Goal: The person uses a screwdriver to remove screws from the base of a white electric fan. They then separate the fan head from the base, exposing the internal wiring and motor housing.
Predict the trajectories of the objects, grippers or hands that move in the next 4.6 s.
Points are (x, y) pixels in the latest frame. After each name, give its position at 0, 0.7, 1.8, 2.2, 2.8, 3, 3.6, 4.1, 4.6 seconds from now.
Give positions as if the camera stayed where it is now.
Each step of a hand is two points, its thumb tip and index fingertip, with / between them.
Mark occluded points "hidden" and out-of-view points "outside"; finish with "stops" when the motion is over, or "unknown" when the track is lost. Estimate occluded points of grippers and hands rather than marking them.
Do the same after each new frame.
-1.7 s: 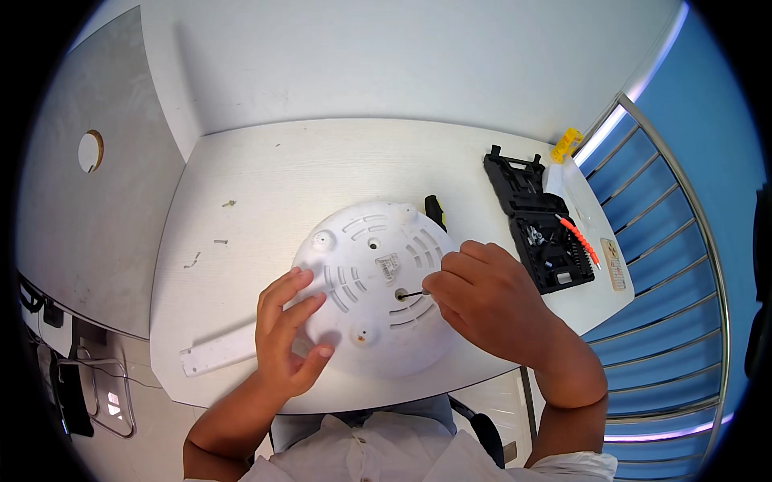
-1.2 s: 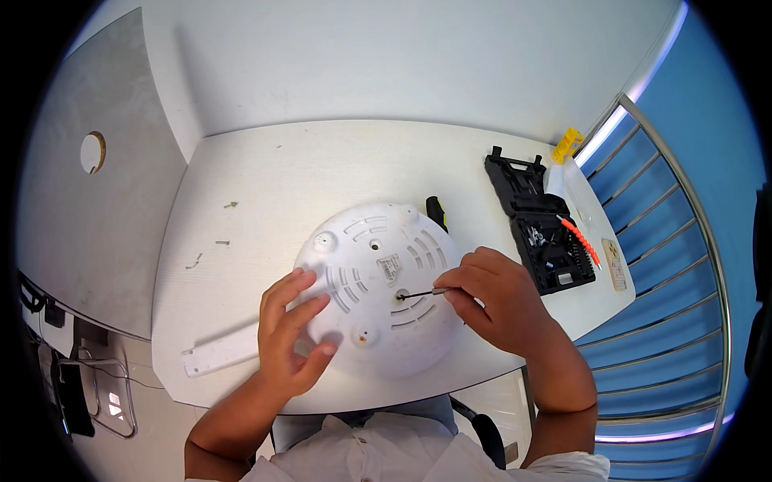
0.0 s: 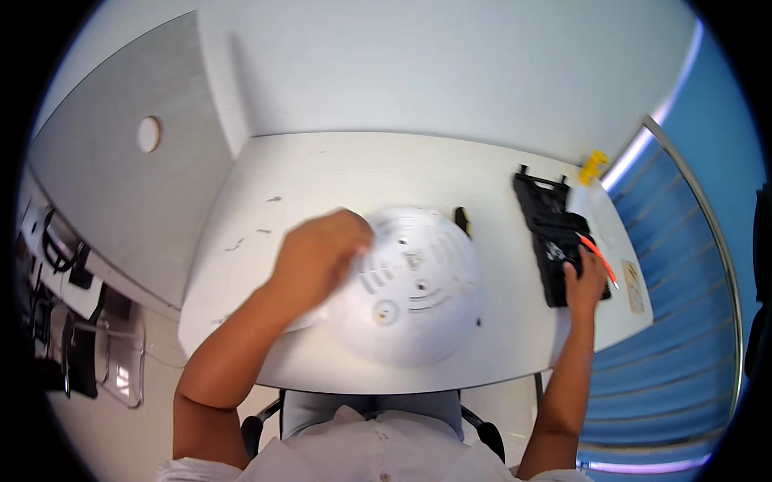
small screw: (274, 199) (225, 220) hidden hidden hidden hidden hidden hidden (269, 202)
small screw: (263, 231) hidden (223, 220) (227, 222) (227, 226) (225, 226) (236, 211) (261, 218) (266, 209)
left hand: (347, 245)/(353, 241) (220, 215)/(225, 217) (230, 217)/(237, 217) (235, 221)/(242, 217) (238, 223)/(245, 218) (236, 221)/(244, 212) (230, 212)/(231, 199) (233, 214)/(228, 200) (238, 213)/(235, 200)
right hand: (570, 266)/(583, 247) (265, 228)/(267, 229) (245, 210)/(242, 211) (250, 214)/(248, 217) (247, 218)/(244, 223) (244, 223)/(241, 224) (256, 207)/(257, 205) (280, 210)/(277, 208) (274, 145)/(272, 142)

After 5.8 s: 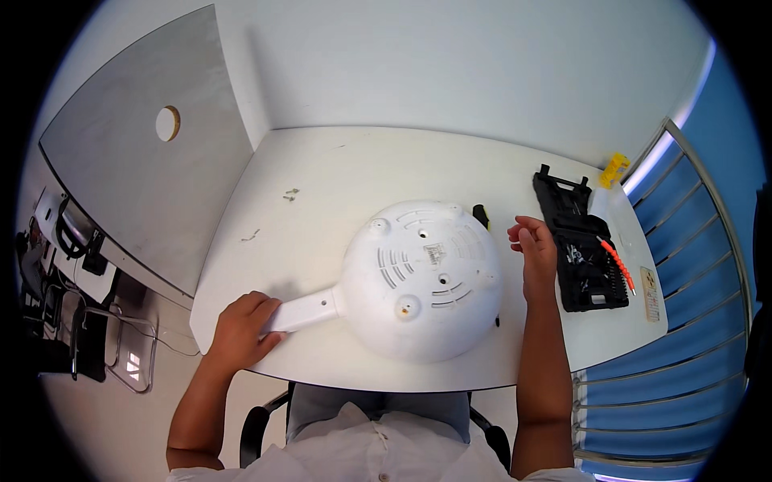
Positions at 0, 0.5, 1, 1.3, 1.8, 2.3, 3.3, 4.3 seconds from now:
white plastic housing with long handle: (420, 280) (398, 286) (357, 300) (338, 303) (335, 302) (340, 296) (294, 293) (306, 293)
left hand: (281, 337)/(275, 305) (258, 358)/(244, 324) (261, 358)/(240, 325) (264, 357)/(243, 328) (265, 356)/(243, 327) (264, 358)/(243, 328) (264, 361)/(246, 330) (284, 378)/(246, 327)
right hand: (522, 229)/(518, 220) (362, 373)/(360, 350) (261, 357)/(255, 327) (261, 357)/(252, 325) (261, 357)/(252, 325) (259, 362)/(250, 329) (250, 367)/(243, 332) (239, 386)/(233, 328)

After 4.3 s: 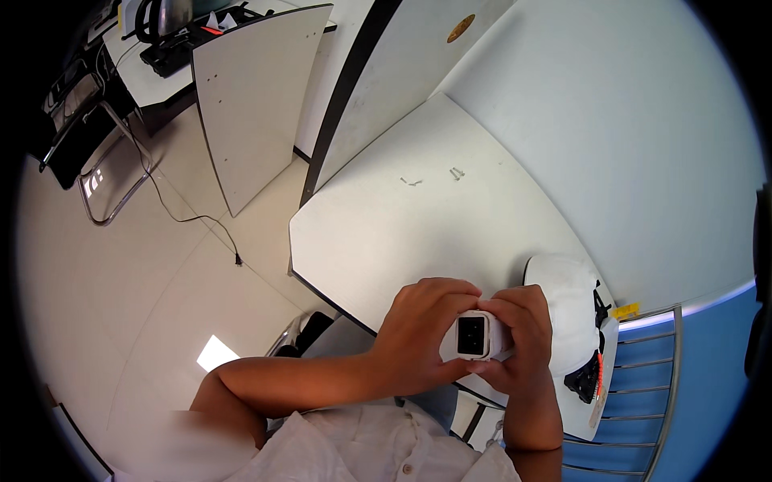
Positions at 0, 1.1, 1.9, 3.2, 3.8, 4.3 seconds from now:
white plastic housing with long handle: (564, 311) (553, 298) (551, 291) (560, 309) (558, 311) (540, 318)
left hand: (481, 362)/(477, 303) (434, 361)/(444, 316) (430, 358)/(436, 316) (418, 338)/(405, 302) (408, 335)/(393, 296) (409, 338)/(392, 288)
right hand: (457, 363)/(484, 303) (435, 363)/(450, 333) (436, 356)/(445, 318) (467, 337)/(457, 311) (466, 332)/(458, 308) (573, 310)/(594, 264)

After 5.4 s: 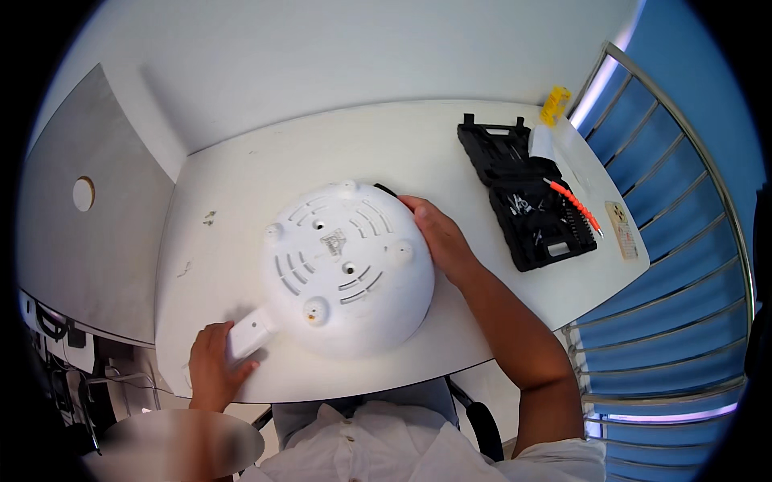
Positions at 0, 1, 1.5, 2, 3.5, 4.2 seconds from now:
white plastic housing with long handle: (349, 269) (329, 250) (332, 250) (352, 250) (339, 236) (258, 152)
steel bowl with wiring: hidden (411, 316) (402, 335) hidden (363, 351) (336, 292)
left hand: (254, 370)/(228, 325) (237, 343)/(219, 324) (243, 343)/(224, 324) (270, 346)/(245, 314) (254, 304)/(243, 290) (208, 258)/(235, 258)
right hand: (420, 201)/(401, 198) (431, 241)/(414, 230) (428, 272)/(411, 262) (449, 271)/(427, 253) (439, 271)/(424, 249) (444, 292)/(427, 272)

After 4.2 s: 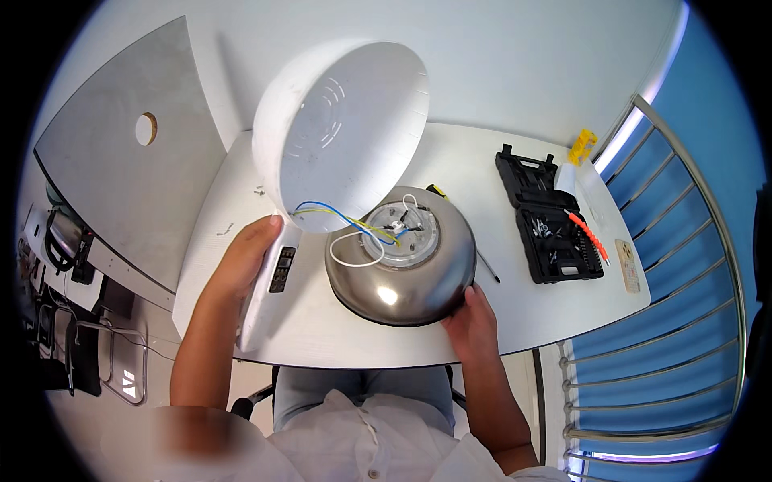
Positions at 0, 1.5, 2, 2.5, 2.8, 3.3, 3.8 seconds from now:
white plastic housing with long handle: (341, 136) (344, 127) (373, 124) (357, 116) (353, 113) (318, 107) (354, 110)
left hand: (277, 213)/(294, 223) (325, 223)/(329, 210) (361, 229)/(336, 206) (367, 273)/(361, 247) (370, 276)/(360, 246) (333, 308)/(346, 278) (358, 335)/(352, 297)
right hand: (472, 287)/(458, 270) (413, 338)/(412, 309) (332, 362)/(364, 304) (350, 372)/(357, 322) (346, 372)/(354, 347) (339, 369)/(359, 342) (340, 383)/(358, 367)

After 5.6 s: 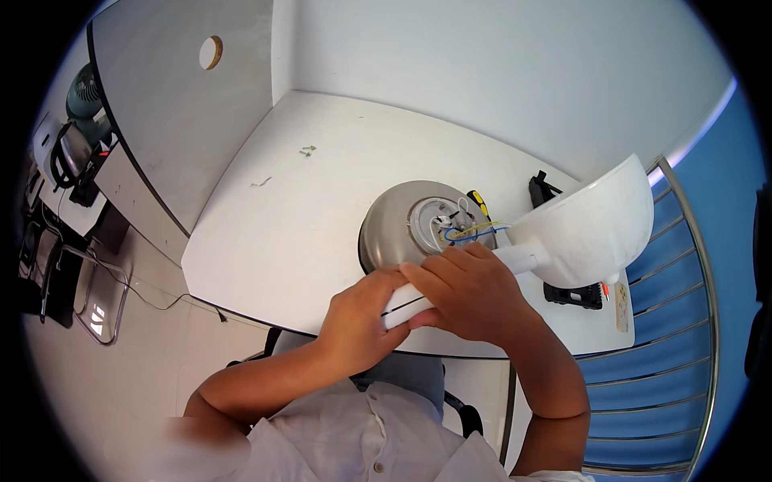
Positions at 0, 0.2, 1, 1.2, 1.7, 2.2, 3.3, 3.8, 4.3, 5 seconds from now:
white plastic housing with long handle: (585, 227) (571, 243) (558, 247) (559, 243) (572, 228) (570, 240) (563, 233) (570, 219) (550, 174) (504, 159)
left hand: (416, 318)/(411, 274) (416, 331)/(407, 270) (434, 359)/(437, 295) (451, 361)/(451, 286) (480, 334)/(467, 237) (434, 339)/(437, 283) (446, 332)/(447, 276) (456, 308)/(498, 248) (500, 221)/(467, 135) (441, 195)/(411, 131)
right hand: (414, 320)/(415, 272) (424, 323)/(435, 268) (440, 337)/(451, 280) (447, 340)/(459, 275) (468, 330)/(479, 242) (439, 346)/(443, 281) (445, 340)/(446, 276) (480, 344)/(501, 280) (498, 214)/(493, 146) (467, 166)/(434, 128)

